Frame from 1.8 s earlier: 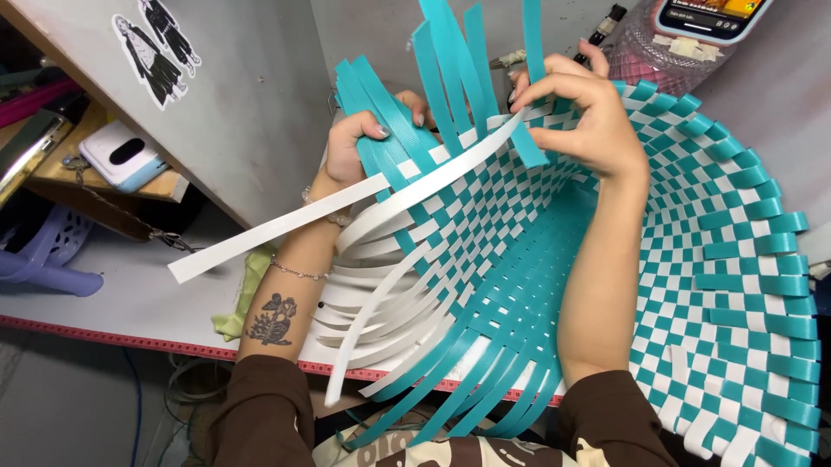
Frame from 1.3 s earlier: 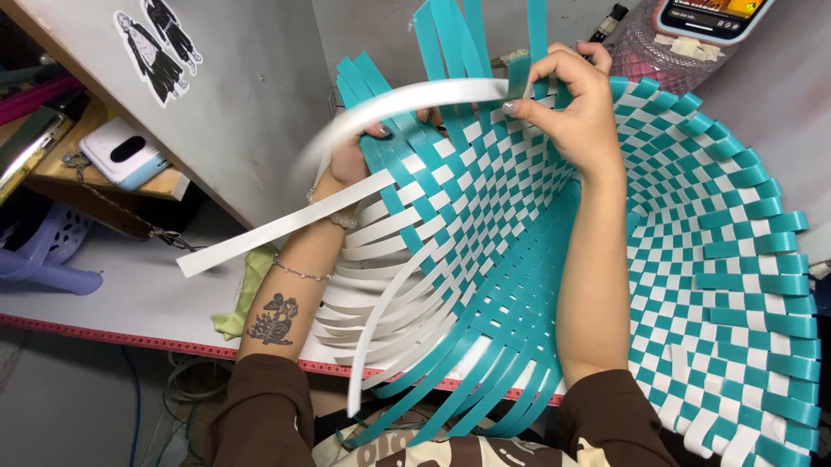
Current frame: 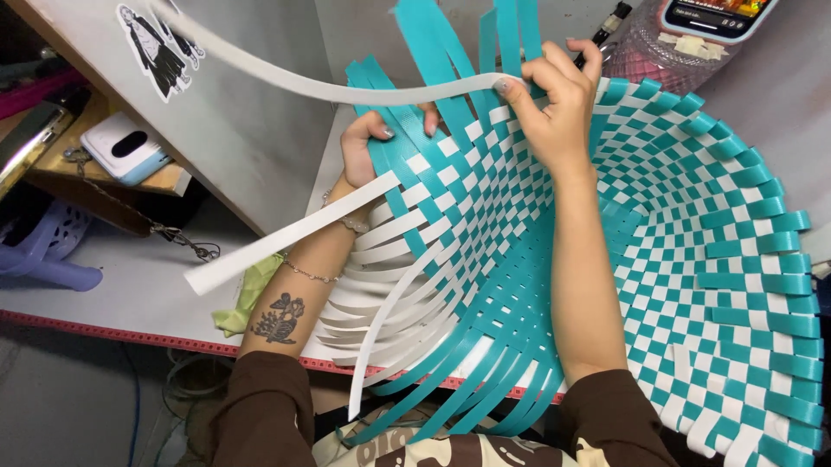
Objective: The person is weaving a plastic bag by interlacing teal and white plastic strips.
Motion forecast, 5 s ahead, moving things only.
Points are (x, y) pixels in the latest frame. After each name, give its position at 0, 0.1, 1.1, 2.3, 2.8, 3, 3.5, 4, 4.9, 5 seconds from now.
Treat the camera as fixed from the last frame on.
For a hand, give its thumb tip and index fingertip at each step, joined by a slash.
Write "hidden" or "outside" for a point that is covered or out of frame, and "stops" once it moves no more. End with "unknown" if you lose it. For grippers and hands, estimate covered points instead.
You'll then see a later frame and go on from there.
teal and white woven plastic bag: (545, 259) (545, 260) (550, 259) (537, 256) (545, 257) (542, 259) (540, 260) (526, 262) stops
left hand: (386, 133)/(426, 130) (390, 129)/(422, 134) (390, 123)/(424, 130) (442, 112)/(412, 128) (437, 109)/(415, 120) (422, 98)/(402, 107) (430, 104)/(417, 105) (434, 108)/(430, 103) (432, 108)/(438, 87) (427, 103)/(429, 82)
right hand: (500, 77)/(517, 91) (501, 75)/(515, 88) (505, 102)/(503, 93) (460, 122)/(491, 135) (474, 121)/(497, 132) (476, 148)/(481, 147) (464, 113)/(461, 116) (454, 109)/(464, 97) (469, 113)/(455, 123) (476, 123)/(457, 136)

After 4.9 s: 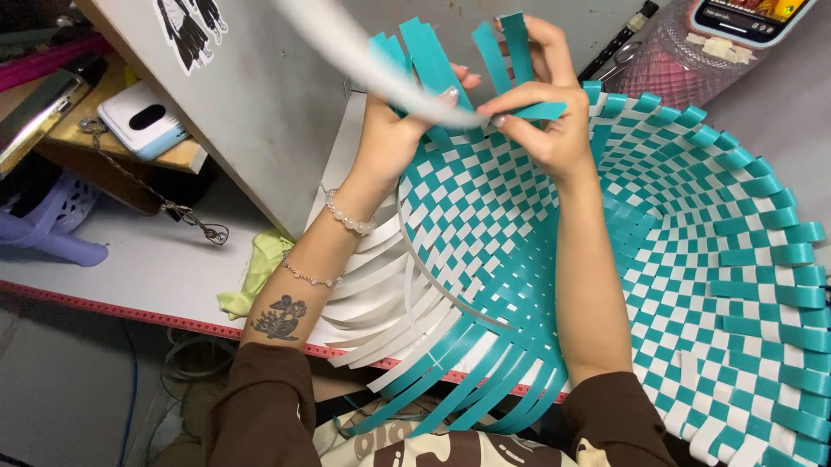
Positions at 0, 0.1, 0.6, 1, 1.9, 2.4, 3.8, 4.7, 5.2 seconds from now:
left hand: (459, 96)/(465, 75) (453, 91)/(455, 70) (463, 102)/(460, 92) (447, 112)/(428, 94) (455, 95)/(451, 80) (449, 96)/(458, 88) (472, 102)/(477, 126) (455, 157)/(453, 122) (434, 107)/(437, 97)
right hand: (494, 104)/(480, 113) (500, 114)/(481, 127) (463, 126)/(477, 108) (475, 99)/(492, 110) (471, 116)/(474, 101) (486, 124)/(487, 117) (460, 153)/(462, 134) (467, 96)/(471, 120) (467, 116)/(479, 118)

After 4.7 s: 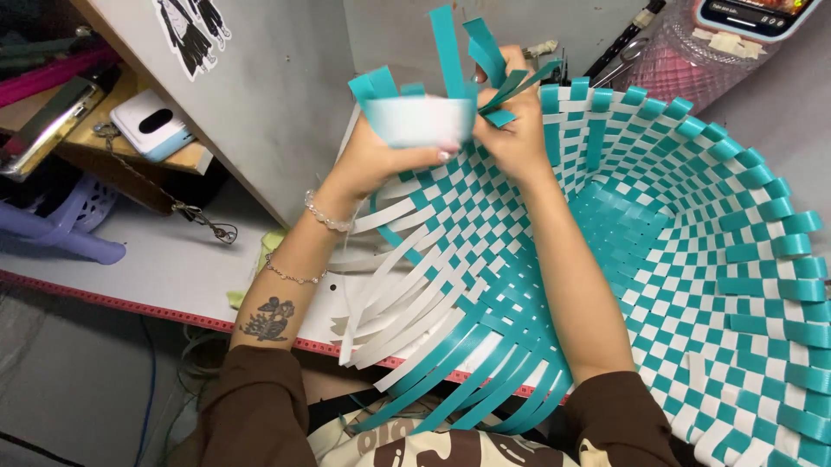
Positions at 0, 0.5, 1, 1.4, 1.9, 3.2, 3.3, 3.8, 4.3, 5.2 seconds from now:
teal and white woven plastic bag: (539, 259) (544, 260) (547, 258) (538, 260) (517, 265) (560, 246) (559, 246) (567, 244) (579, 240) (559, 242)
left hand: (450, 159)/(448, 124) (428, 110)/(432, 100) (402, 135)/(402, 116) (396, 130)/(366, 166) (404, 146)/(392, 124) (403, 173)/(396, 182) (404, 175)/(396, 183) (404, 175)/(399, 149) (383, 183)/(396, 158) (358, 163)/(367, 170)
right hand: (463, 98)/(468, 122) (463, 118)/(475, 120) (460, 119)/(475, 120) (447, 131)/(463, 122) (408, 150)/(414, 145) (417, 136)/(416, 140) (413, 141)/(414, 141) (416, 140)/(413, 145) (435, 143)/(424, 154) (392, 175)/(383, 177)

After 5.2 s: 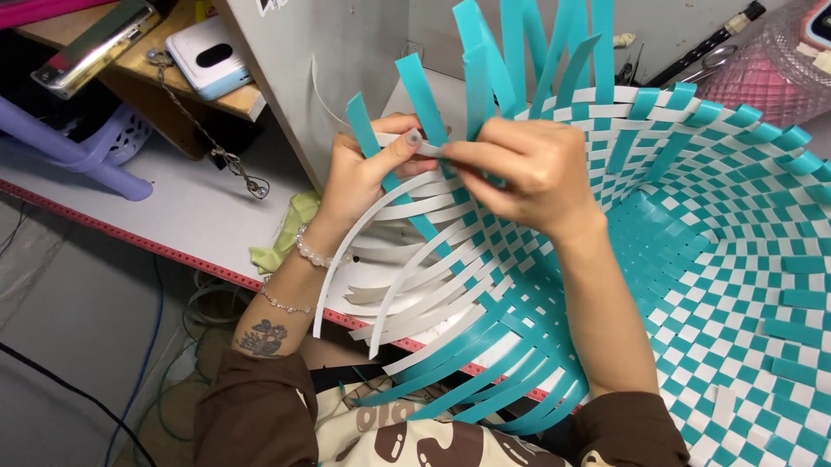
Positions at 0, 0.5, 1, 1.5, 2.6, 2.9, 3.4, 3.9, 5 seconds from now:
teal and white woven plastic bag: (623, 249) (612, 250) (619, 254) (643, 261) (614, 286) (590, 272) (584, 272) (531, 290) (569, 259)
left hand: (417, 133)/(422, 143) (371, 165)/(353, 204) (410, 159)/(406, 117) (403, 153)/(346, 175) (363, 272)/(371, 264) (371, 314)/(374, 307) (398, 350)/(399, 377) (425, 361)/(434, 373) (412, 367)/(430, 372)
right hand: (453, 151)/(444, 152) (443, 149)/(417, 131) (462, 136)/(447, 126) (495, 120)/(483, 119) (463, 334)/(452, 331) outside (737, 356)/(770, 356) (633, 324)/(615, 314) outside

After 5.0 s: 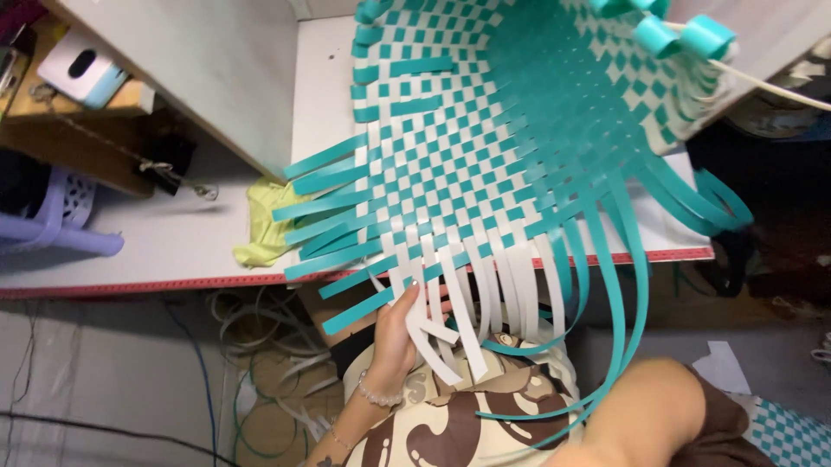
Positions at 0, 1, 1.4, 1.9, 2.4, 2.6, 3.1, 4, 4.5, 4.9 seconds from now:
teal and white woven plastic bag: (513, 130) (430, 163) (479, 145) (492, 136) (485, 137) (485, 136) (482, 139) (473, 127) (469, 130) (464, 132)
left hand: (416, 285)/(436, 285) (414, 306)/(421, 306) (418, 266)/(433, 269) (427, 286)/(431, 283) (434, 292)/(446, 281) (435, 292)/(452, 287) (435, 292)/(457, 292) (445, 288)/(468, 287) (438, 279)/(463, 293) (440, 281)/(458, 301)
right hand: outside (463, 249)/(441, 248) (536, 167)/(553, 143) (423, 276)/(403, 237) (429, 272)/(411, 239) (428, 257)/(410, 238) (419, 246)/(408, 228) (431, 232)/(410, 223) (430, 231)/(417, 218) (418, 238)/(405, 215)

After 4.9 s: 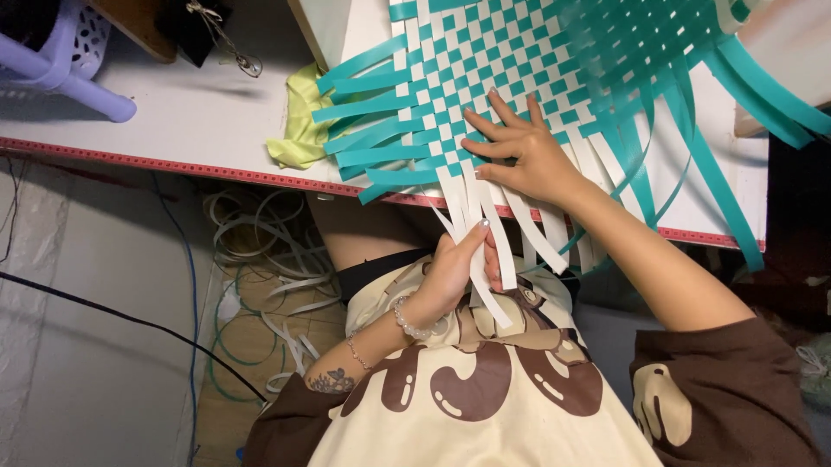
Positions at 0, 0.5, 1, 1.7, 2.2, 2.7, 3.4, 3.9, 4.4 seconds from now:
teal and white woven plastic bag: (558, 58) (549, 60) (556, 30) outside outside (539, 21) (489, 24) (466, 7) (490, 43)
left hand: (485, 224)/(499, 248) (480, 225)/(492, 250) (484, 224)/(492, 234) (481, 232)/(505, 241) (483, 229)/(507, 234) (461, 228)/(473, 231) (392, 231)/(408, 236) (410, 210)/(425, 220) (416, 220)/(433, 231)
right hand: (469, 173)/(460, 145) (466, 166)/(445, 143) (472, 175)/(449, 144) (263, 156)/(223, 127) outside outside (624, 96)/(661, 3) (667, 11)/outside outside

